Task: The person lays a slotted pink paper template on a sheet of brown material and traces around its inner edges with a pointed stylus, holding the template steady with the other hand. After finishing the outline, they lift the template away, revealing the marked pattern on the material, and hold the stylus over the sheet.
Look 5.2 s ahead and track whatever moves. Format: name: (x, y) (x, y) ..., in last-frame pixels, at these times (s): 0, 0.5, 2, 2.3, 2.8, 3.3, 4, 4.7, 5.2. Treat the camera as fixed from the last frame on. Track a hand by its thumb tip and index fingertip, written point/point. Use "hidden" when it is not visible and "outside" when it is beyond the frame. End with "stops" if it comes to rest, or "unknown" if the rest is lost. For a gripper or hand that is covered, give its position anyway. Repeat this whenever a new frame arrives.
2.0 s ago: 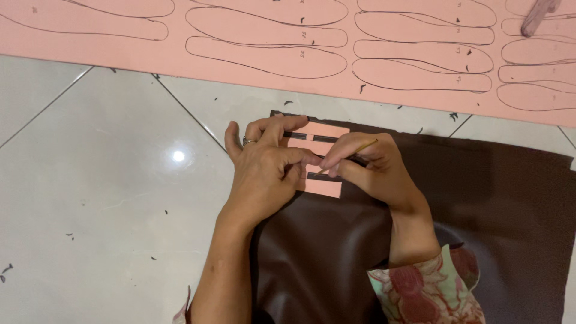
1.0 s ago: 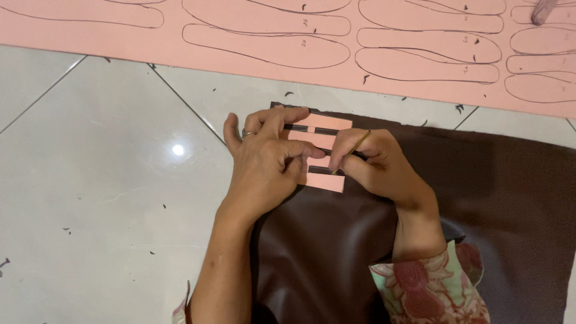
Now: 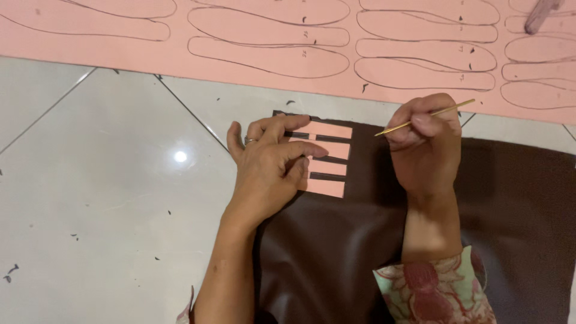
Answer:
slotted pink paper template: (314, 158) (312, 157) (315, 151) (316, 146) stops
thin gold stylus: (425, 118) (356, 136) (361, 136) (328, 164) (318, 173) (319, 173) (313, 174) stops
left hand: (303, 166)/(321, 157) (297, 157)/(310, 112) (284, 176)/(290, 126) (286, 176)/(290, 126) (278, 177)/(291, 125) (266, 173)/(290, 125) (271, 167)/(289, 122) (270, 165)/(289, 121) (284, 177)/(289, 123)
right hand: (421, 116)/(420, 112) (355, 137)/(344, 133) (350, 138)/(341, 130) (315, 167)/(308, 162) (306, 174)/(300, 174) (305, 173)/(301, 172) (298, 174)/(293, 174) stops

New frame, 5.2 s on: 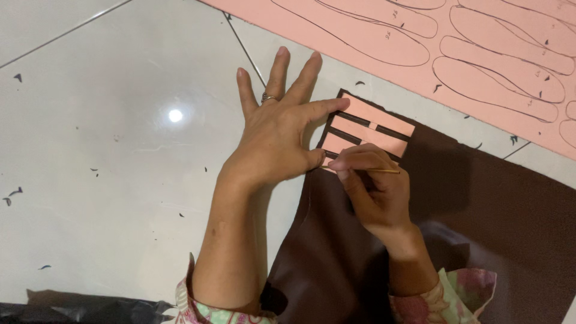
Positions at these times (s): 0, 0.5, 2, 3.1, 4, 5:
thin gold stylus: (360, 169) (360, 171) (360, 175) (376, 174) (380, 174) (386, 175)
left hand: (322, 162)/(344, 107) (318, 162)/(344, 109) (314, 169)/(343, 111) (313, 168)/(343, 112) (323, 173)/(342, 111) (321, 174)/(341, 111)
right hand: (340, 166)/(337, 166) (342, 166)/(341, 166) (340, 172)/(336, 174) (359, 179)/(352, 181) (367, 179)/(359, 186) (376, 183)/(373, 191)

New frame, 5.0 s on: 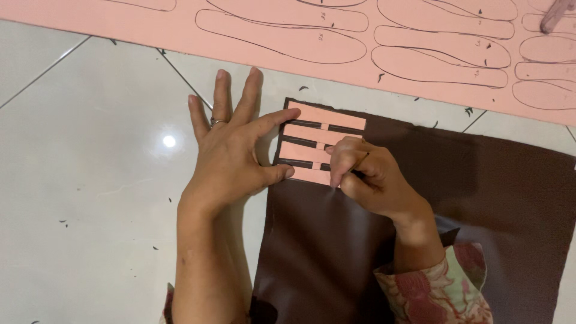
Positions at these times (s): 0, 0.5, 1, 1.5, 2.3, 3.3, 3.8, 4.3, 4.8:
slotted pink paper template: (321, 145) (321, 146) (320, 147) (320, 146) (319, 147) (302, 144) (309, 144) (315, 147) (313, 147)
thin gold stylus: (352, 169) (357, 169) (361, 171) (362, 170) (407, 124) (388, 108) (376, 114) (382, 153) (377, 167)
left hand: (291, 180)/(297, 116) (289, 180)/(295, 116) (289, 180)/(295, 116) (289, 181)/(295, 116) (289, 180)/(294, 116) (273, 170)/(296, 127) (313, 179)/(326, 178) (331, 179)/(332, 180) (325, 182)/(341, 183)
right hand: (345, 178)/(343, 187) (351, 178)/(357, 188) (355, 179)/(357, 190) (358, 180)/(358, 188) (403, 120)/(391, 115) (393, 89)/(374, 112) (374, 102)/(353, 118) (363, 165)/(355, 154) (361, 184)/(358, 185)

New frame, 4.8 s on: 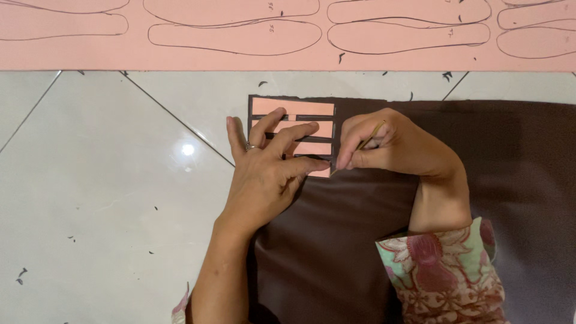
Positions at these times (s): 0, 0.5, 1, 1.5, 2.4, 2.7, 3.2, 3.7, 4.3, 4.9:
slotted pink paper template: (292, 137) (292, 138) (291, 137) (291, 137) (290, 137) (290, 137) (290, 137) (291, 137) (299, 134) (356, 43)
thin gold stylus: (359, 148) (359, 150) (361, 138) (361, 137) (358, 140) (359, 136) (361, 128) (398, 84) (360, 93) (426, 90)
left hand: (309, 169)/(323, 168) (308, 168)/(322, 171) (308, 167)/(323, 171) (308, 169)/(322, 170) (308, 168)/(322, 170) (308, 168)/(322, 170) (307, 167)/(322, 169) (307, 165)/(320, 165) (230, 127)/(241, 112) (233, 122)/(207, 88)
right hand: (346, 167)/(342, 168) (347, 170)/(346, 175) (345, 157)/(350, 161) (345, 156)/(349, 161) (344, 159)/(348, 165) (346, 150)/(348, 157) (349, 140)/(351, 146) (383, 77)/(380, 67) (326, 121)/(324, 95) (405, 55)/(413, 47)

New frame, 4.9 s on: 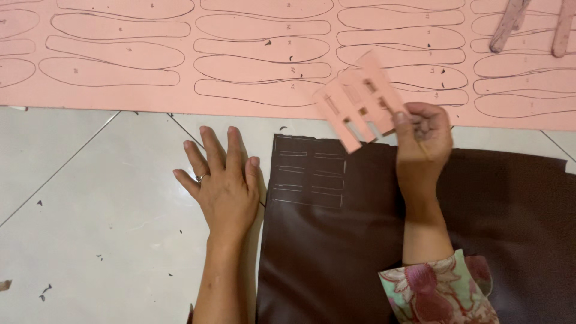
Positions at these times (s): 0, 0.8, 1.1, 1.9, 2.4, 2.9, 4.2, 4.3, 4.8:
slotted pink paper template: (360, 102) (438, 78) (380, 109) (312, 177) stops
thin gold stylus: (419, 142) (452, 140) (446, 136) (406, 145) (385, 149) hidden (361, 140) (361, 140) (375, 132)
left hand: (252, 160)/(232, 131) (252, 160)/(231, 131) (252, 160)/(231, 130) (314, 212)/(309, 166) (311, 210)/(307, 168) (311, 209)/(307, 169) (326, 200)/(313, 155) stops
right hand: (400, 113)/(407, 107) (462, 100)/(455, 82) (429, 109)/(429, 94) (345, 154)/(347, 142) (368, 135)/(366, 122) (373, 129)/(374, 119) (341, 138)/(334, 133) (341, 138)/(334, 133) (357, 130)/(353, 121)

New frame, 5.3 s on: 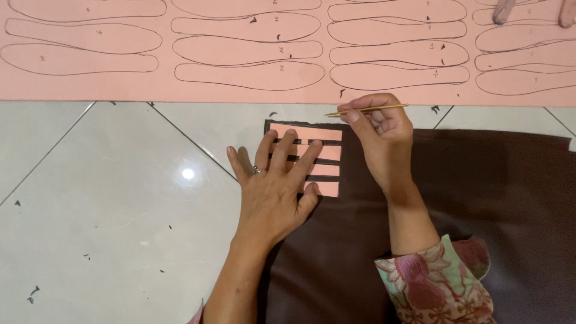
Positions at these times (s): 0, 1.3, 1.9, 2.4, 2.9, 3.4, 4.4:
slotted pink paper template: (304, 159) (304, 160) (305, 159) (304, 160) (323, 131) (407, 47) (377, 76)
thin gold stylus: (366, 110) (350, 120) (366, 114) (383, 104) (413, 102) (443, 99) (441, 103)
left hand: (311, 184)/(316, 144) (314, 180)/(316, 142) (315, 178)/(316, 141) (219, 149)/(211, 129) (250, 146)/(218, 114) stops
right hand: (351, 113)/(356, 105) (339, 121)/(333, 113) (356, 115)/(351, 99) (375, 102)/(367, 93) (346, 123)/(354, 113) (421, 88)/(421, 96) (425, 84)/(419, 88)

